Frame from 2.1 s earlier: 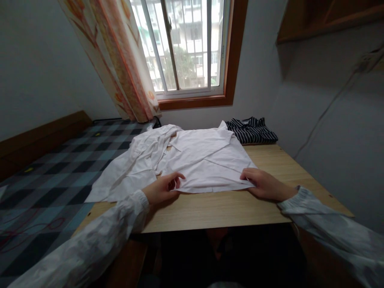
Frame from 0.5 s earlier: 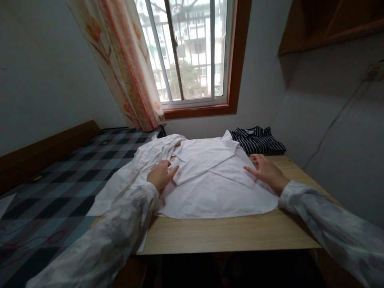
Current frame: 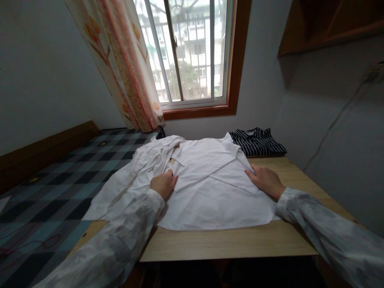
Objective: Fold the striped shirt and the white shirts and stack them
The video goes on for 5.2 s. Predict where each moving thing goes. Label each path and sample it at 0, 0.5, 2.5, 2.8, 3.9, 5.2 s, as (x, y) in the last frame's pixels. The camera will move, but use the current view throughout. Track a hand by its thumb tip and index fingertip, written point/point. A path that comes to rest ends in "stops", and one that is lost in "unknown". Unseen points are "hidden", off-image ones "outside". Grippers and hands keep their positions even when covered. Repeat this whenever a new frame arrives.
white collared shirt: (209, 173) (213, 188) (212, 189) (214, 190) (212, 187) (208, 168)
left hand: (177, 176)/(172, 179) (179, 174)/(170, 176) (199, 166)/(201, 157) (202, 173)/(206, 158) (201, 176)/(194, 182) (187, 157)/(183, 156)

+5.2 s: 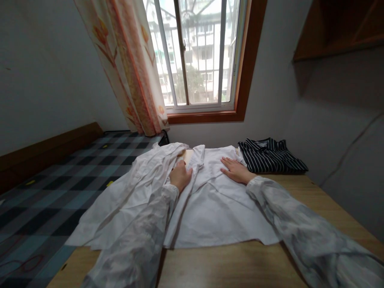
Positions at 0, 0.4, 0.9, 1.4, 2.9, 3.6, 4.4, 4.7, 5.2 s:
white collared shirt: (215, 182) (216, 184) (213, 183) (218, 184) (221, 190) (223, 202) (217, 200) stops
left hand: (192, 169)/(187, 167) (196, 183)/(191, 186) (203, 175)/(201, 180) (209, 188)/(205, 193) (201, 183)/(197, 185) (202, 172)/(198, 170) (196, 171)/(195, 173) (192, 170)/(192, 172) (197, 171)/(195, 169)
right hand: (221, 169)/(220, 161) (212, 161)/(216, 165) (202, 155)/(204, 155) (206, 158)/(208, 152) (212, 172)/(211, 162) (211, 176)/(212, 167) (208, 156)/(208, 156) (210, 156)/(210, 153) (204, 161)/(199, 161)

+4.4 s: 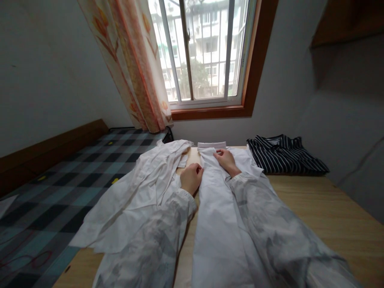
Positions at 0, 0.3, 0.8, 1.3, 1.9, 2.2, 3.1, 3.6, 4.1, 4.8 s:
white collared shirt: (224, 200) (224, 200) (224, 201) (225, 200) (222, 197) (222, 197) (220, 196) (223, 197) (228, 203) (234, 204)
left hand: (202, 170)/(201, 172) (197, 168)/(198, 171) (203, 170)/(200, 168) (198, 169)/(197, 172) (198, 170)/(198, 174) (198, 170)/(198, 174) (199, 172)/(198, 176) (201, 169)/(197, 174) (202, 167)/(196, 171) (204, 170)/(198, 162)
right hand: (215, 154)/(215, 154) (216, 154)/(216, 151) (210, 159)/(205, 158) (204, 158)/(203, 152) (201, 148)/(202, 150) (199, 150)/(200, 150) (195, 150)/(197, 150) (200, 146)/(200, 144) (218, 179)/(211, 177) (250, 172)/(250, 161)

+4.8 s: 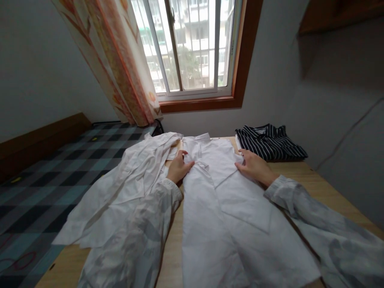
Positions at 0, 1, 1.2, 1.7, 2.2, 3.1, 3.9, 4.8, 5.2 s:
white collared shirt: (222, 192) (214, 185) (214, 184) (216, 177) (216, 178) (213, 172) stops
left hand: (193, 162)/(187, 155) (210, 175)/(205, 160) (207, 177)/(207, 161) (191, 177)/(182, 175) (186, 176)/(177, 175) (183, 185)/(186, 177) (178, 193)/(175, 193) (198, 191)/(190, 190) (208, 188)/(200, 192)
right hand: (237, 162)/(237, 151) (219, 181)/(214, 166) (220, 177)/(216, 163) (222, 168)/(220, 156) (223, 168)/(220, 156) (220, 162)/(219, 152) (219, 158)/(219, 149) stops

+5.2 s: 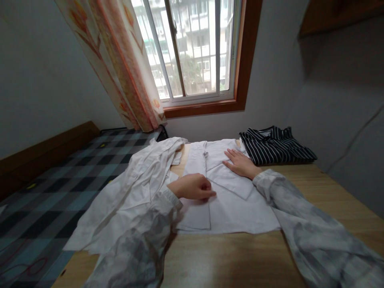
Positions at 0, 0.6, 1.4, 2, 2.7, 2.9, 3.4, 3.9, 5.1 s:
white collared shirt: (218, 174) (219, 176) (220, 180) (218, 180) (211, 182) (210, 182) (211, 181) (211, 181) (206, 181)
left hand: (214, 193)/(206, 197) (216, 189)/(213, 170) (218, 192)/(213, 175) (216, 183)/(214, 178) (215, 181)/(213, 182) (217, 182)/(214, 182) (213, 182)/(213, 184) (209, 182)/(208, 181) (208, 183)/(209, 180)
right hand: (224, 162)/(224, 152) (228, 168)/(226, 160) (243, 170)/(247, 161) (232, 177)/(230, 167) (222, 214)/(220, 204) (219, 216)/(218, 216) (225, 178)/(221, 169) (215, 154)/(214, 153) (219, 212)/(212, 192)

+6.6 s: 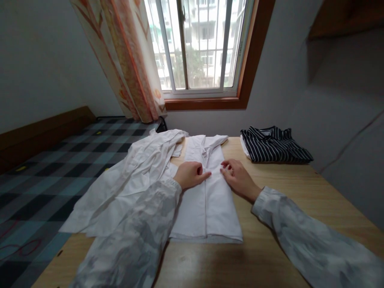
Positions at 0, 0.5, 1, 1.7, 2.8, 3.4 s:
left hand: (211, 173)/(200, 177) (208, 173)/(203, 177) (201, 172)/(198, 176) (199, 169)/(191, 172) (191, 170)/(187, 172) (190, 190)/(187, 188)
right hand: (222, 170)/(221, 168) (221, 163)/(223, 156) (220, 163)/(221, 160) (218, 165)/(219, 161) (220, 165)/(218, 161) (224, 164)/(221, 159)

